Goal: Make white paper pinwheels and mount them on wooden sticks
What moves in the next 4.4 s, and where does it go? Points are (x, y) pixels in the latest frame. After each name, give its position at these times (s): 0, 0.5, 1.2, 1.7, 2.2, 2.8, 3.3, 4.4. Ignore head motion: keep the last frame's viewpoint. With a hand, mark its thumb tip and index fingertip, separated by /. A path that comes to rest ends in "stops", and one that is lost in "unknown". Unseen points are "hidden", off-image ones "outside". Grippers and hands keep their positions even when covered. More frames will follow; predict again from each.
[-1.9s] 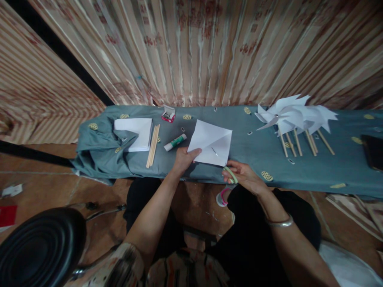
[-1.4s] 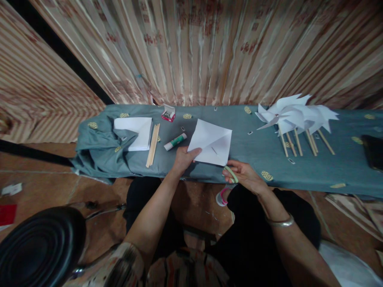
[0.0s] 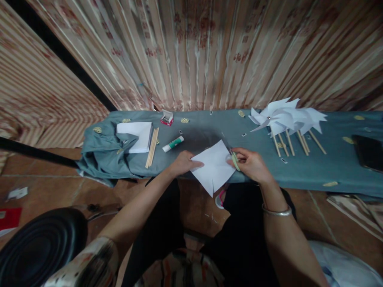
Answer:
creased white paper square: (214, 167) (217, 143) (203, 140) (201, 138) (189, 128) (183, 132) (181, 132) (178, 132)
green-handled scissors: (232, 155) (241, 143) (238, 154) (242, 172) (220, 170) (205, 164) (200, 163) (200, 164)
left hand: (203, 165)/(198, 167) (216, 172)/(208, 155) (213, 150)/(206, 143) (213, 147)/(203, 140) (201, 140)/(190, 130) (191, 142)/(180, 133) (188, 141)/(178, 133) (186, 141)/(175, 133)
right hand: (227, 162)/(229, 153) (230, 149)/(234, 144) (231, 161)/(230, 159) (238, 179)/(231, 177) (216, 179)/(213, 179) (200, 173)/(199, 173) (197, 171)/(195, 172) (196, 172)/(194, 172)

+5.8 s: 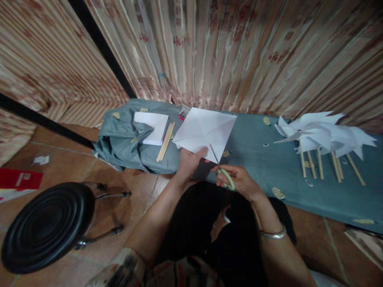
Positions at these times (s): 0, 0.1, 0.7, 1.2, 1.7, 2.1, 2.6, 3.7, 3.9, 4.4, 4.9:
creased white paper square: (205, 134) (204, 134) (207, 136) (208, 137) (211, 138) (210, 139) (211, 139) (205, 131) (216, 139) (231, 158) (235, 149)
green-handled scissors: (220, 167) (220, 167) (221, 167) (222, 168) (222, 168) (223, 169) (223, 168) (243, 172) (264, 159) (263, 157) (268, 155)
left hand: (210, 148)/(205, 147) (210, 148)/(205, 147) (212, 151)/(207, 147) (214, 154)/(209, 153) (215, 155)/(210, 154) (216, 156)/(210, 154) (217, 156)/(211, 155) (206, 148)/(201, 144) (208, 155)/(206, 151) (218, 163)/(212, 166) (227, 160)/(226, 158)
right hand: (214, 176)/(210, 173) (214, 176)/(210, 173) (215, 177)/(211, 174) (214, 180)/(213, 176) (214, 179)/(218, 180) (214, 178)/(213, 177) (215, 178)/(214, 177) (241, 178)/(232, 175) (260, 163)/(250, 161) (247, 167)/(252, 163) (249, 159)/(252, 155)

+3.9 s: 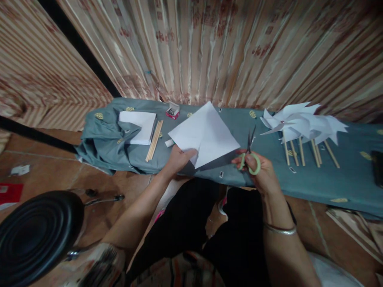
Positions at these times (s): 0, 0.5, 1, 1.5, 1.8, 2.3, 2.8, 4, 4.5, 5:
creased white paper square: (203, 135) (219, 153) (222, 143) (198, 132) (191, 122) (199, 123) stops
green-handled scissors: (249, 151) (248, 150) (252, 147) (230, 158) (218, 169) (217, 168) stops
left hand: (196, 151)/(195, 147) (206, 158)/(201, 162) (215, 155)/(214, 153) (189, 137)/(188, 133) (182, 130)/(182, 125) (188, 131)/(188, 127) stops
right hand: (245, 155)/(237, 154) (233, 160)/(238, 156) (235, 152)/(239, 149) (224, 161)/(219, 163) (214, 178)/(211, 177) (213, 177)/(212, 178) (213, 176)/(211, 176) (211, 177)/(210, 176) stops

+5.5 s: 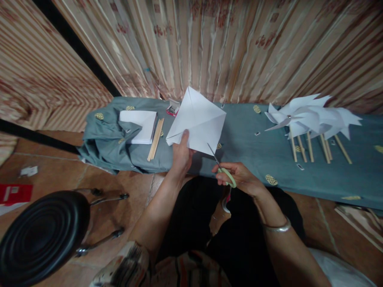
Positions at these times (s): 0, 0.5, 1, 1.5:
creased white paper square: (197, 122) (202, 126) (202, 126) (205, 130)
left hand: (187, 130)/(188, 126) (193, 131)/(192, 129) (191, 133)/(191, 129) (196, 134)/(196, 134)

